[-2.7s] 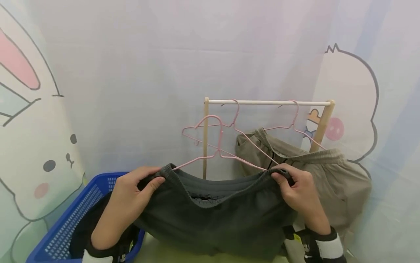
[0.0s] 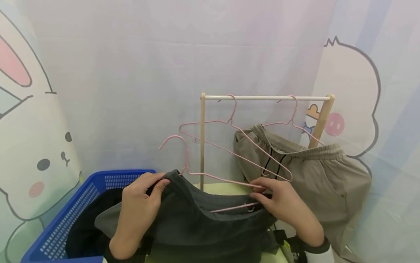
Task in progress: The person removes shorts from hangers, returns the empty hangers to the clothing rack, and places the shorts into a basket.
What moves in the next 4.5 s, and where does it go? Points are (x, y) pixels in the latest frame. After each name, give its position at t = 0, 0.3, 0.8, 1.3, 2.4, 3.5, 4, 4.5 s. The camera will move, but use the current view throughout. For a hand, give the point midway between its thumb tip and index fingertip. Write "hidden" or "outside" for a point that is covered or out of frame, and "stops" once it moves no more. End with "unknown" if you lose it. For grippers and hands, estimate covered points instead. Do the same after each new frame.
dark gray shorts: (197, 230) (191, 232) (193, 233) (198, 232) (206, 232) stops
pink wire hanger: (189, 183) (190, 183) (191, 183) (206, 191) (258, 181) (265, 190) (289, 194) (298, 196)
left hand: (173, 177) (175, 179) (175, 180) (188, 185) (186, 188) (179, 184) stops
right hand: (251, 192) (257, 194) (245, 192) (229, 188) (283, 182) (291, 191) (317, 196) (327, 197)

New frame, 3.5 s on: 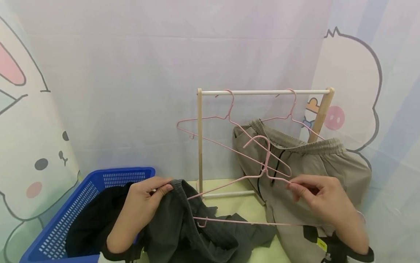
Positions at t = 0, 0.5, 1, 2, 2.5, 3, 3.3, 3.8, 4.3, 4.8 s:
dark gray shorts: (197, 234) (196, 233) (199, 231) (198, 231) (205, 236) (217, 247) stops
pink wire hanger: (264, 187) (288, 190) (297, 192) (318, 194) (316, 192) (311, 191) (306, 186) (345, 150) (359, 136) (326, 132)
left hand: (176, 182) (174, 183) (174, 184) (166, 182) (185, 192) (185, 191) (188, 188) (198, 162) (203, 150) (207, 152)
right hand: (290, 187) (316, 192) (326, 193) (346, 198) (344, 197) (340, 194) (335, 189) (378, 157) (396, 141) (356, 138)

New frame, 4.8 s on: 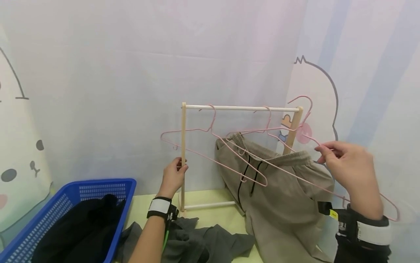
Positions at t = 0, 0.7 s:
pink wire hanger: (295, 143) (252, 132)
right hand: (319, 149) (272, 134)

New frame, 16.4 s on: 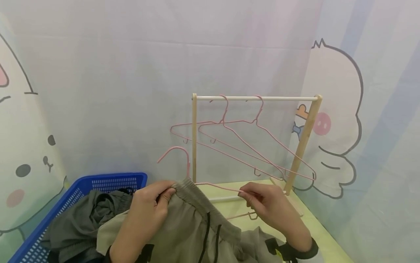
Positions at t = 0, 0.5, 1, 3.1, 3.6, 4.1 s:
khaki drawstring shorts: (187, 234) (192, 237) (193, 240) (220, 245) stops
pink wire hanger: (196, 192) (233, 179) (289, 177) hidden (329, 130) (293, 128)
left hand: (180, 188) (174, 189) (164, 194) (198, 156) stops
right hand: (242, 196) (282, 188) (336, 196) unknown

